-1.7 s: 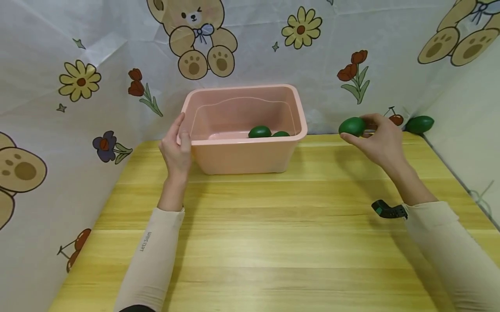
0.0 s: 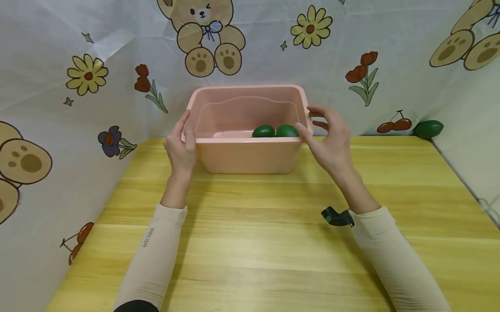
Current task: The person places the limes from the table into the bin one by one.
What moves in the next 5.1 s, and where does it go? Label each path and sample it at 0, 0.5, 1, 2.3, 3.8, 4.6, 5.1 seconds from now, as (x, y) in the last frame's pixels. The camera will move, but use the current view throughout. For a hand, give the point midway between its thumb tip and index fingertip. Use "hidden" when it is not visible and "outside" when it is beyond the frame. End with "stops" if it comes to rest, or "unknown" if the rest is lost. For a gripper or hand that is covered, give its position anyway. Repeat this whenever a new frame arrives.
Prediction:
green lime: (428, 129) (428, 129) (428, 129) (430, 128) (427, 123) (351, 108) (322, 103)
right hand: (306, 117) (319, 113) (366, 107) (446, 121) (433, 118) (358, 105) (327, 102)

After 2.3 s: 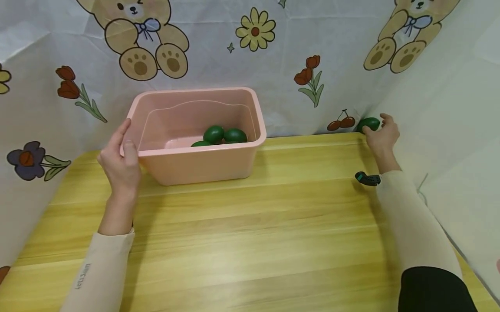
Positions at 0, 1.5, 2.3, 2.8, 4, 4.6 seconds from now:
green lime: (369, 125) (365, 122) (297, 111) (267, 108) hidden hidden
right hand: (380, 118) (370, 117) (304, 107) (275, 105) (250, 121) (252, 121)

